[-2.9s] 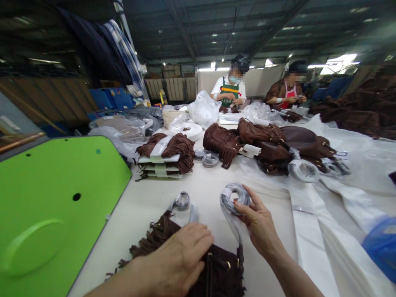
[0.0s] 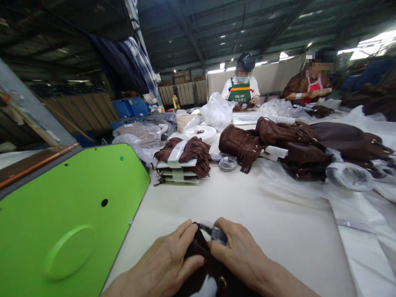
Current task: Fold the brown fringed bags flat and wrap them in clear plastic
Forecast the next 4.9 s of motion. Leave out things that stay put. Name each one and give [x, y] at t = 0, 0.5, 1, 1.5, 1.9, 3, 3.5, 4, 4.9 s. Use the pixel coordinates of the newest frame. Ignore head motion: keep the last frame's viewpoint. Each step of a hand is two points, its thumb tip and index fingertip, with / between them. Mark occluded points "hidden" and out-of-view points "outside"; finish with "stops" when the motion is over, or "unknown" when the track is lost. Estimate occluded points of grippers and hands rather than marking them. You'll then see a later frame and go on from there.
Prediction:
brown fringed bag: [207, 272] [209, 275] [189, 269] [185, 275] [184, 284] [164, 292] [170, 290] outside [193, 282]
small wrapped strap coil: [217, 235] [208, 248] [201, 236] hidden hidden hidden hidden hidden hidden
left hand: [198, 259]/[201, 230] [196, 261]/[197, 250] [189, 232]/[194, 222] [188, 248]/[187, 233] [193, 245]/[193, 253] [194, 259]/[196, 252] [200, 271]/[198, 259] outside/[197, 268] outside/[182, 296]
right hand: [217, 243]/[216, 242] [215, 266]/[207, 253] [212, 240]/[196, 236] [199, 266]/[190, 267] [192, 264]/[193, 269] [196, 277]/[175, 260] [214, 269]/[206, 258] [207, 273]/outside [214, 294]/[219, 296]

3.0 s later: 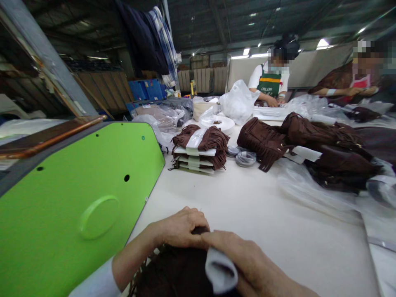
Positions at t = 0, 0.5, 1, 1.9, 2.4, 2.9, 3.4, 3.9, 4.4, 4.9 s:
brown fringed bag: [183, 271] [186, 269] [189, 279] [213, 268] [215, 277] outside [235, 270] [242, 261] [240, 253] [239, 271]
left hand: [210, 246]/[211, 239] [217, 259]/[213, 246] [213, 282]/[212, 255] [204, 288]/[203, 280] outside/[209, 293] [224, 279]/[228, 245] [236, 202]/[231, 194] [257, 273]/[255, 232] [262, 291]/[271, 267] [243, 221]/[248, 219]
right hand: [217, 265]/[198, 245] [233, 260]/[223, 247] [229, 264]/[237, 296] [234, 284]/[240, 288] outside [235, 283]/[230, 289] [247, 209]/[244, 211] [250, 213]/[252, 214] [250, 211]/[247, 214] [252, 214]/[248, 213]

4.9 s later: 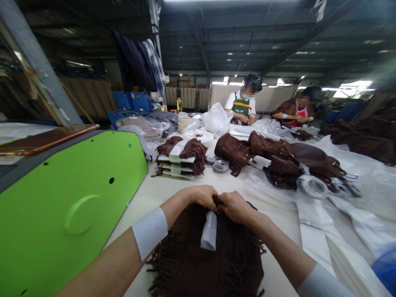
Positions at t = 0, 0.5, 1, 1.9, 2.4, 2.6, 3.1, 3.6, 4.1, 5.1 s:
brown fringed bag: [209, 252] [206, 238] [218, 234] [219, 238] [218, 240] [216, 241] [214, 238] [215, 238] [213, 238] [218, 214]
clear plastic strip: hidden hidden hidden [317, 254] [317, 255] [317, 256] [316, 257] [309, 255] [280, 232] [216, 188]
left hand: [213, 211]/[218, 210] [213, 214]/[217, 218] [217, 218]/[219, 221] [216, 219]/[217, 222] [217, 219]/[217, 223] [217, 219]/[217, 222] [213, 217]/[213, 220] [213, 217]/[214, 220] [211, 216]/[214, 219] [219, 209]/[218, 207]
right hand: [221, 206]/[219, 207] [220, 212]/[218, 203] [298, 233]/[295, 230] [309, 260]/[311, 272] unknown

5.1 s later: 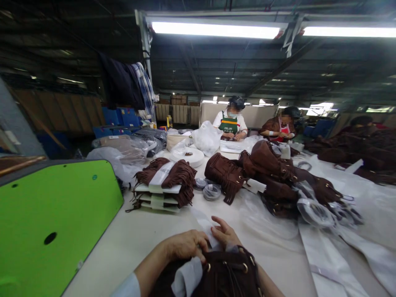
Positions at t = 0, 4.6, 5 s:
brown fringed bag: [207, 276] [198, 296] outside
clear plastic strip: [205, 225] [205, 216] outside
left hand: [207, 269]/[206, 263] [203, 213]/[211, 207] [176, 270]/[178, 248]
right hand: [212, 230]/[208, 221] outside/[213, 296] outside/[232, 276]

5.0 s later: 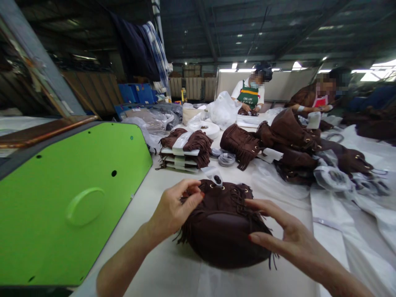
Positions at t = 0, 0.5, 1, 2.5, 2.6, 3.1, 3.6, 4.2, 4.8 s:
left hand: [201, 195]/[202, 184] [188, 226]/[195, 222] [215, 231]/[214, 213] [217, 216]/[217, 213] [216, 216]/[216, 214] [212, 223]/[212, 228] [191, 227]/[197, 216] [196, 229]/[186, 220] [196, 222]/[192, 211]
right hand: [249, 232]/[243, 204] [253, 237]/[245, 226] [239, 240]/[234, 221] [278, 216]/[262, 204] [254, 226]/[245, 207] [237, 236]/[231, 238] [224, 249]/[222, 230] [232, 235]/[233, 237] [232, 220]/[235, 226]

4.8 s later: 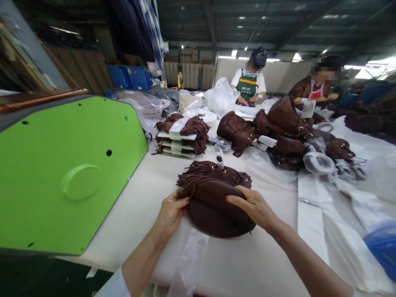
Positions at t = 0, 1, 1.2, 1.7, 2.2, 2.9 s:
brown fringed bag: [217, 199] [211, 194] stops
left hand: [193, 199]/[189, 190] [194, 210]/[195, 201] [182, 208]/[182, 195] [198, 226]/[208, 212] [197, 230]/[207, 215] [198, 230]/[208, 215]
right hand: [227, 196]/[230, 202] [218, 215]/[210, 210] [220, 218]/[209, 211] [217, 229]/[211, 214] [214, 208]/[210, 191] [237, 237]/[225, 233]

